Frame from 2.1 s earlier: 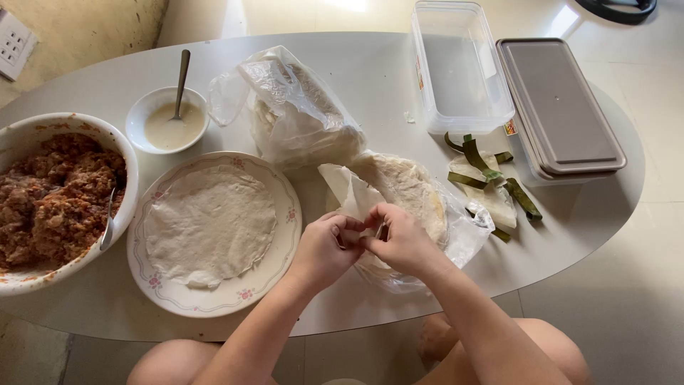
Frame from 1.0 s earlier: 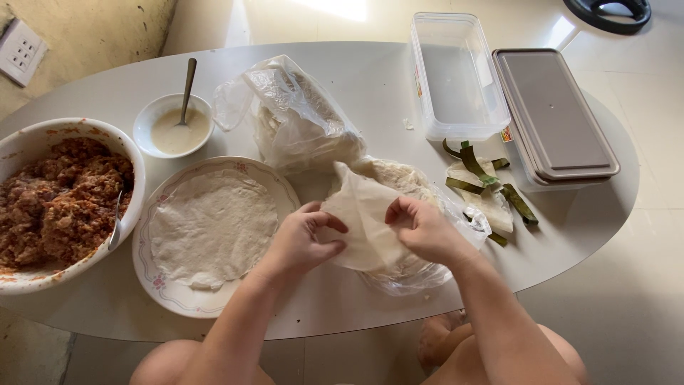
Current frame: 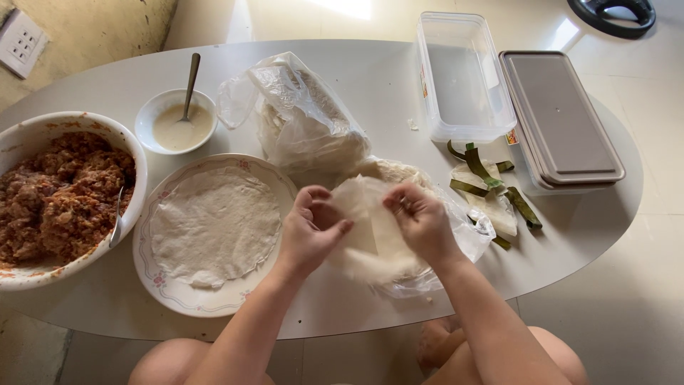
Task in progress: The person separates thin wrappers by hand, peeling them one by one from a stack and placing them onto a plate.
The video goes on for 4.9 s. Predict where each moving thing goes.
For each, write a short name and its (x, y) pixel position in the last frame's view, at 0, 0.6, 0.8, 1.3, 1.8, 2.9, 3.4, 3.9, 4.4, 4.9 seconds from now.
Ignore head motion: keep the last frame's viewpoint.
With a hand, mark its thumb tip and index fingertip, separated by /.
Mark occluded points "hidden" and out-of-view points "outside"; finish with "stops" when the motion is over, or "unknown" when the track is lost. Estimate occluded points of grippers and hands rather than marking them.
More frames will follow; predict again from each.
thin round wrapper: (353, 230) (350, 247) (343, 252) (344, 245) (332, 215) (274, 233) (211, 237) hidden hidden hidden
thin round wrapper: (387, 233) (395, 223) (384, 230) (395, 235) (407, 209) (450, 218) (323, 246) (322, 260) (247, 230) (223, 229)
stack of round wrappers: (401, 182) (401, 182) (401, 182) (401, 182) (401, 182) (401, 182) (401, 182) (401, 182) (401, 182) (388, 214)
left hand: (349, 220)/(332, 197) (339, 203)/(336, 213) (347, 210)/(350, 209) (337, 208)/(337, 187) (298, 190)/(285, 172) (269, 240)/(268, 213) (237, 210)/(275, 221) (282, 251)/(289, 246) (232, 240)/(227, 211) (354, 231)/(330, 201)
right hand: (387, 203)/(386, 200) (408, 185)/(403, 190) (393, 217)/(388, 191) (405, 184)/(399, 192) (443, 170)/(435, 181) (495, 193)/(493, 205) (356, 197)/(359, 207) (332, 242)/(356, 209) (303, 240)/(300, 221) (426, 216)/(442, 196)

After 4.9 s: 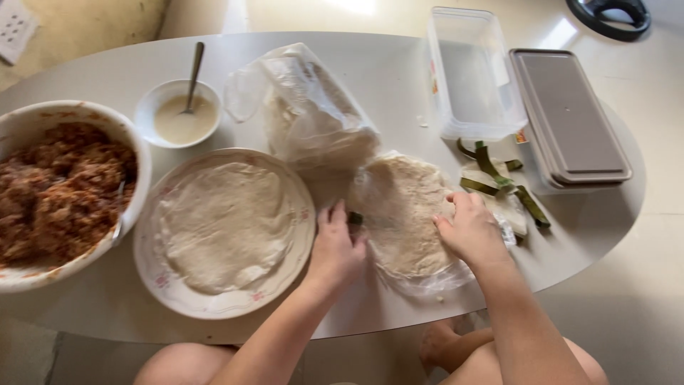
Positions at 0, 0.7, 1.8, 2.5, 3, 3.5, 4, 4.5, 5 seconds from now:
stack of round wrappers: (406, 217) (422, 203) (417, 202) (406, 198) (407, 200) (400, 201) (407, 197) (404, 197) (415, 205)
flat clear plastic bag: (454, 273) (466, 267) (512, 239) stops
green leaf strip: (355, 219) (377, 221) (381, 236) (383, 228) (393, 230) (399, 216) (399, 219) (393, 220) (384, 222)
left hand: (363, 232)/(338, 201) (347, 207)/(337, 208) (365, 224)/(370, 210) (386, 234)/(371, 222) (372, 225)/(368, 230) (374, 227)/(359, 226) (375, 237)/(372, 240) (372, 235)/(385, 231) (369, 236)/(377, 240)
right hand: (435, 218)/(452, 197) (465, 200)/(463, 178) (378, 254)/(385, 228) (399, 218)/(397, 221) (368, 251)/(386, 224) (399, 219)/(393, 221) (390, 230)/(396, 225) (400, 235)/(409, 218) (392, 244)/(387, 240)

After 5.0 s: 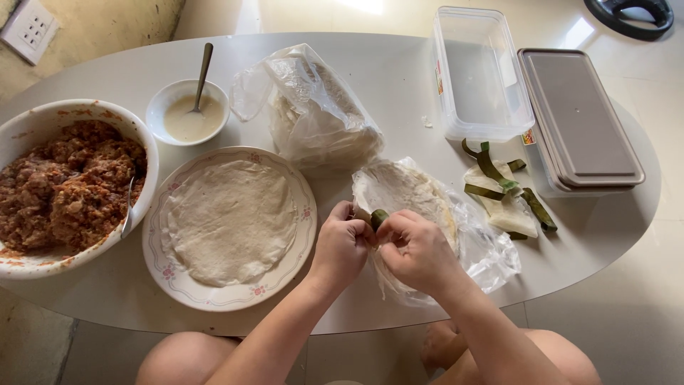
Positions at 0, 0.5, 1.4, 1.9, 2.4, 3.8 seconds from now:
stack of round wrappers: (404, 201) (403, 195) (375, 203) (390, 203) (379, 205) (366, 225)
flat clear plastic bag: (484, 251) (484, 251) (468, 204) (472, 205) (484, 193) (491, 187)
green leaf strip: (378, 219) (385, 222) (397, 225) (409, 223) (420, 221) (436, 232)
thin round wrapper: hidden hidden hidden hidden (415, 187) (426, 196)
left hand: (364, 234)/(373, 237) (375, 225)/(362, 217) (352, 211)/(358, 214) (357, 212)/(358, 201) (348, 207)/(355, 208) (337, 224)/(338, 203)
right hand: (386, 242)/(381, 237) (393, 207)/(394, 211) (410, 195)/(397, 199) (379, 227)/(368, 210) (439, 188)/(425, 180) (460, 183)/(457, 187)

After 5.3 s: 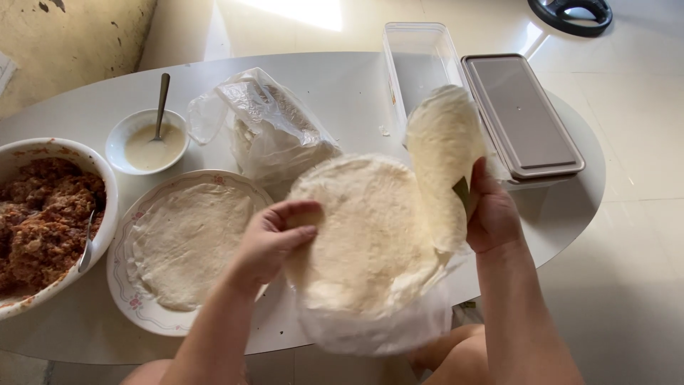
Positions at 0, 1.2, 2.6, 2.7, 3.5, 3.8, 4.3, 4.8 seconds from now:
stack of round wrappers: (361, 235) (371, 210) stops
green leaf strip: (462, 195) (373, 227) (432, 218) stops
thin round wrapper: (440, 160) (351, 217) (331, 219) (330, 219) (327, 217) (318, 216) (321, 216) (325, 215)
left hand: (314, 229)/(317, 208) (322, 232)/(331, 227) (345, 237)/(343, 223) (345, 237)/(343, 223) (344, 235)/(343, 223) (344, 236)/(341, 222) (352, 236)/(338, 220) (353, 240)/(340, 220)
right hand: (485, 159)/(451, 151) (384, 204)/(403, 172) (364, 232)/(364, 225) (363, 232)/(363, 227) (363, 229)/(366, 225) (362, 235)/(357, 221) (359, 239)/(357, 231) (362, 240)/(359, 232)

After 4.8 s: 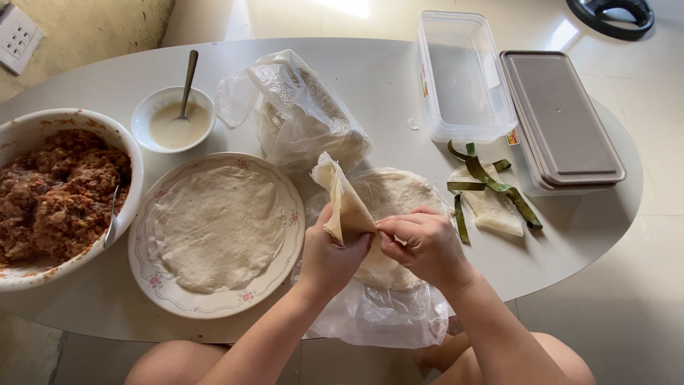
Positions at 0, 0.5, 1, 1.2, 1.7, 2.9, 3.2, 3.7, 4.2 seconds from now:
green leaf strip: (374, 219) (374, 220) (366, 218) (366, 218) (396, 205) (483, 183) stops
thin round wrapper: (344, 206) (334, 206) (326, 210) (326, 208) (342, 210) (380, 223) (380, 217) stops
left hand: (371, 234)/(359, 213) (357, 233)/(355, 218) (355, 237)/(353, 221) (353, 222)/(351, 213) (342, 221)/(337, 212) (355, 239)/(354, 200) (357, 236)/(352, 203) (356, 230)/(349, 205) (355, 238)/(347, 208)
right hand: (381, 234)/(378, 226) (386, 218)/(378, 219) (374, 220)/(369, 218) (375, 220)/(368, 219) (416, 204)/(408, 207) (416, 228)/(434, 196) (379, 264)/(381, 229) (365, 252)/(369, 244) (367, 251)/(362, 249)

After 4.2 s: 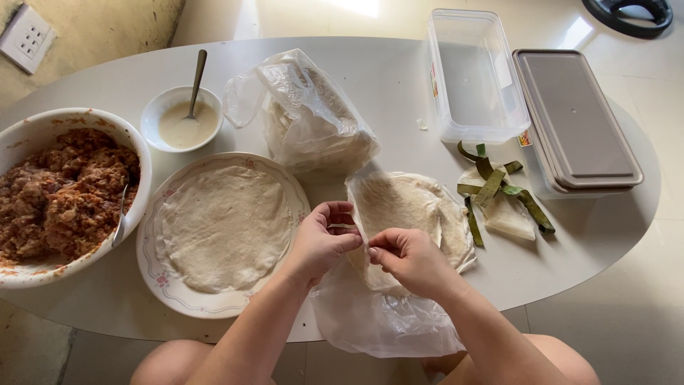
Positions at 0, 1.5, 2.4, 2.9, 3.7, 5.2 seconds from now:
thin round wrapper: (383, 214) (351, 213) (351, 239) (330, 232) (330, 194) (330, 194)
thin round wrapper: hidden (399, 206) (429, 229) (466, 222) (369, 210) (368, 217)
left hand: (359, 239)/(352, 208) (353, 230)/(355, 216) (315, 247)/(327, 218) (282, 242)/(292, 213) (367, 218)/(357, 190) (375, 232)/(370, 232)
right hand: (372, 253)/(366, 251) (413, 206)/(424, 190) (446, 237)/(447, 219) (496, 229)/(493, 208) (381, 249)/(402, 203) (388, 221)/(377, 230)

